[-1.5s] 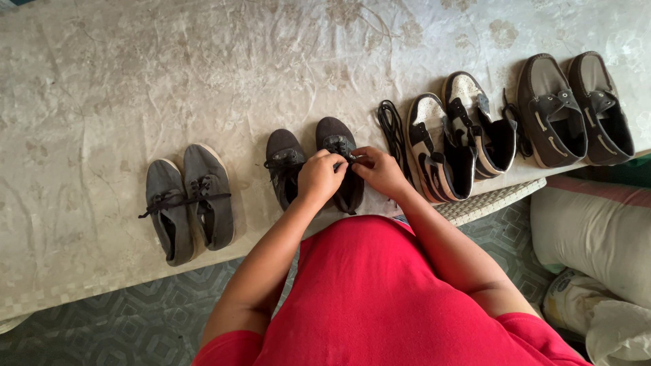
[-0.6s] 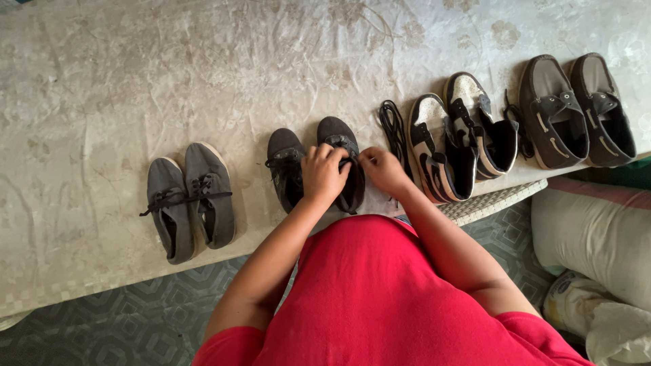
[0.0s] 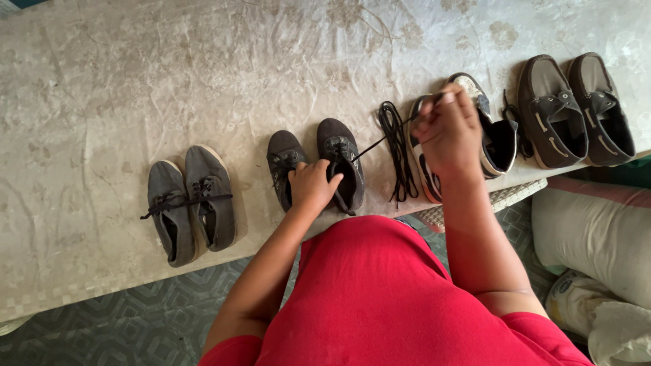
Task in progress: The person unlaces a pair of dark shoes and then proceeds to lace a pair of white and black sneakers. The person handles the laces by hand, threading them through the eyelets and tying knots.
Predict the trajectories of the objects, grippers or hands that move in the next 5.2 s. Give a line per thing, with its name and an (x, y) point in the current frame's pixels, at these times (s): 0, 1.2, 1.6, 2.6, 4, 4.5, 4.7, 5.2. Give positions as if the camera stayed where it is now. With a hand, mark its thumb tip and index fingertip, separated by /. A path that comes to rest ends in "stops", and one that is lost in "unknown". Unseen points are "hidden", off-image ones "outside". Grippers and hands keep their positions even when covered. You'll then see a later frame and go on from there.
black lace of dark canvas shoe: (378, 142) (337, 155) (369, 153) (344, 148) (343, 159) (348, 164) (347, 165) (339, 156)
left hand: (340, 177)/(326, 167) (346, 158)/(341, 155) (323, 159)/(323, 148) (338, 166)/(335, 156) (329, 158)/(330, 164) (324, 162)/(325, 169) (325, 160)/(327, 165) (340, 163)/(335, 158)
right hand: (448, 96)/(444, 97) (341, 170)/(343, 160) (400, 119)/(390, 132) (352, 127)/(345, 127) (360, 174)/(366, 170) (372, 167)/(383, 164) (372, 168)/(378, 165) (343, 150)/(342, 153)

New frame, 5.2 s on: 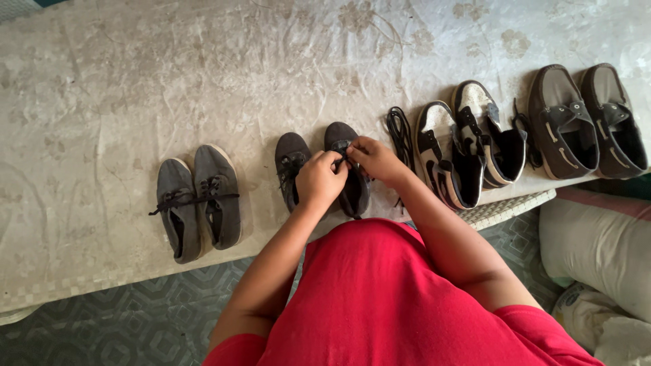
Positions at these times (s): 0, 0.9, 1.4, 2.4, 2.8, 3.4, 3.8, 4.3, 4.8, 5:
black lace of dark canvas shoe: (344, 158) (350, 159) (349, 160) (353, 159) (358, 162) (345, 168) (342, 161) stops
left hand: (345, 164)/(340, 159) (342, 166)/(342, 166) (329, 172)/(326, 174) (359, 168)/(347, 154) (342, 142)/(341, 144) (343, 160)/(348, 167) (343, 166)/(339, 161) (339, 168)/(337, 162) (338, 165)/(342, 169) (344, 166)/(348, 170)
right hand: (348, 151)/(347, 154) (369, 152)/(363, 154) (375, 148)/(377, 146) (359, 171)/(357, 172) (369, 165)/(369, 154) (348, 195)/(345, 188) (348, 156)/(345, 157) (348, 155)/(347, 148) (347, 172)/(349, 165) (354, 165)/(356, 161)

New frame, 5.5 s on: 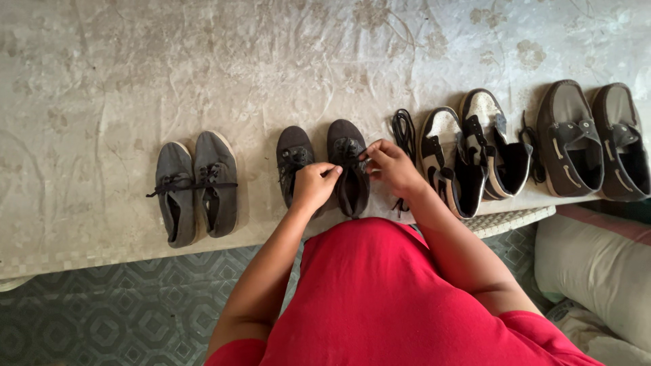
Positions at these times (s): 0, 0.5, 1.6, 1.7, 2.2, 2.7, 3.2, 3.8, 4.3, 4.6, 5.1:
dark canvas shoe (left foot): (294, 164) (294, 164) (275, 175) (274, 174) (291, 175) stops
dark canvas shoe (right foot): (348, 168) (348, 168) (309, 172) (309, 171) (331, 169) stops
black lace of dark canvas shoe: (351, 161) (350, 164) (316, 162) stops
white and black sneaker (left foot): (450, 164) (450, 164) (450, 164) (450, 164) (450, 164) (460, 159) (459, 160) (437, 153) (443, 157) stops
white and black sneaker (right foot): (493, 143) (493, 143) (493, 143) (493, 143) (493, 143) (512, 136) (507, 136) (485, 128) (489, 139) (497, 145) (493, 149)
long black shoelace: (405, 142) (405, 142) (405, 142) (405, 142) (405, 142) (409, 144) (392, 156) (387, 159) (400, 162) (426, 160) (478, 132)
long black shoelace: (405, 142) (405, 142) (405, 142) (405, 142) (405, 142) (410, 148) (393, 161) (391, 163) (405, 166) (426, 152) (426, 152)
left hand: (340, 168)/(335, 168) (336, 169)/(332, 169) (278, 194)/(255, 174) (280, 194)/(258, 171) (371, 191)/(374, 178) (413, 175)/(393, 153) (372, 168)/(368, 171) (381, 168)/(375, 170) (385, 174)/(380, 172) (413, 157)/(410, 158) (426, 141)/(422, 139)
right hand: (372, 150)/(370, 154) (365, 159)/(369, 153) (328, 191)/(327, 157) (330, 191)/(330, 156) (415, 166)/(416, 149) (460, 183)/(487, 144) (477, 174)/(470, 143) (450, 171)/(452, 141) (459, 185)/(462, 146) (466, 181)/(468, 143) (519, 118)/(523, 145)

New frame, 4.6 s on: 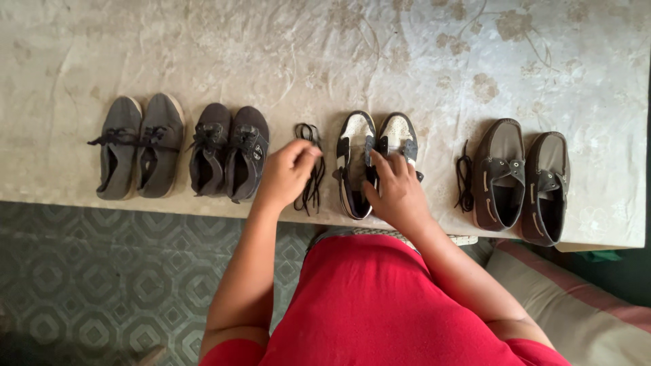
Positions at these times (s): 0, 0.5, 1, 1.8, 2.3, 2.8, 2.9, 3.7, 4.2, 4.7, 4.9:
long black shoelace: (310, 153) (346, 132) (324, 129) (328, 138) (372, 170) (361, 142) (363, 140) (363, 137) (336, 150) (357, 139) (357, 139)
left hand: (316, 152)/(317, 153) (304, 132)/(306, 130) (226, 108)/(236, 110) (212, 119)/(227, 129) (330, 171)/(313, 178) (358, 144)/(364, 138) (360, 144)/(365, 138) (363, 143)/(366, 138) (338, 119)/(339, 118) (363, 142)/(349, 128) (354, 139)/(348, 132)
right hand: (362, 185)/(370, 150) (409, 134)/(410, 160) (444, 145)/(435, 158) (451, 156)/(442, 150) (420, 124)/(413, 116) (379, 140)/(378, 138) (381, 143)/(379, 142) (376, 143)/(377, 143) (362, 140)/(366, 123) (370, 118)/(372, 115) (364, 124)/(365, 122)

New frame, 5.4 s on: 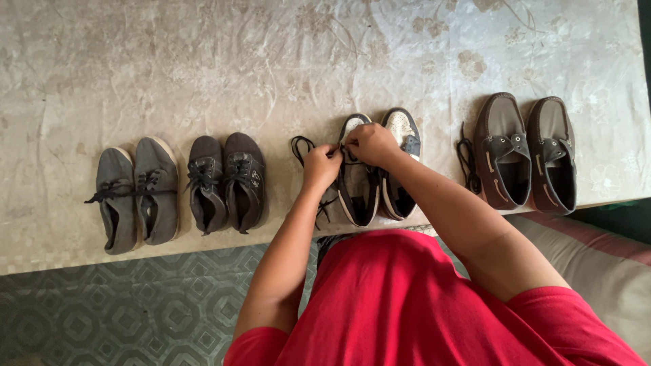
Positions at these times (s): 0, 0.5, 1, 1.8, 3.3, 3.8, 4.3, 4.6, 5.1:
white and black sneaker (left foot): (358, 171) (360, 170) (356, 178) (348, 186) (364, 199) (365, 218) stops
long black shoelace: (343, 153) (343, 151) (325, 149) (344, 153) (346, 139) (347, 149) (374, 142) (392, 156) (350, 131)
left hand: (340, 150)/(339, 146) (339, 147)/(338, 145) (279, 125)/(285, 122) (305, 143)/(311, 144) (351, 165)/(345, 158) (314, 144)/(321, 154) (347, 131)/(354, 140) (352, 93)/(372, 103) (325, 95)/(343, 102)
right hand: (350, 147)/(350, 144) (348, 146)/(350, 143) (358, 140)/(359, 136) (374, 115)/(379, 117) (345, 136)/(349, 132) (357, 135)/(366, 139) (395, 95)/(382, 84) (431, 76)/(414, 61) (397, 185)/(380, 182)

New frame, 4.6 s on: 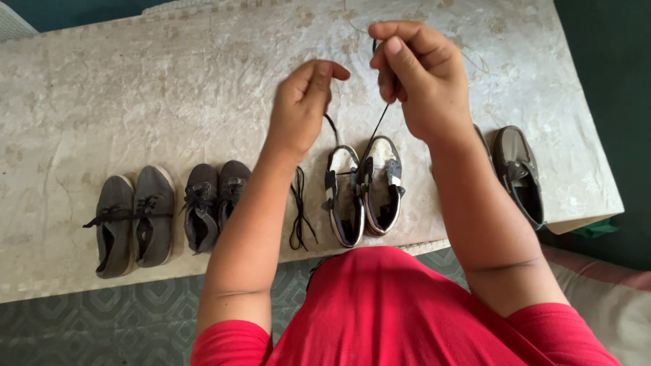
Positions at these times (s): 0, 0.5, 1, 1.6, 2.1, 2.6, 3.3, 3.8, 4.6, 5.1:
long black shoelace: (366, 120) (332, 110) (353, 135) (358, 142) (355, 142) (354, 144) (355, 121) (338, 125) (366, 91) (367, 93)
left hand: (329, 62)/(347, 77) (310, 77)/(325, 84) (355, 123)/(357, 125) (334, 103)/(339, 89) (342, 110)/(349, 100) (352, 114)/(350, 91) (335, 171)/(332, 156) (342, 167)/(339, 165) (334, 161)/(331, 164) (346, 181)/(336, 166)
right hand: (391, 45)/(377, 34) (377, 162)/(362, 160) (358, 123)/(357, 114) (366, 125)/(370, 121) (354, 134)/(358, 128) (352, 138)/(354, 128) (369, 82)/(373, 81) (332, 87)/(331, 85) (399, 23)/(391, 41) outside/(374, 1)

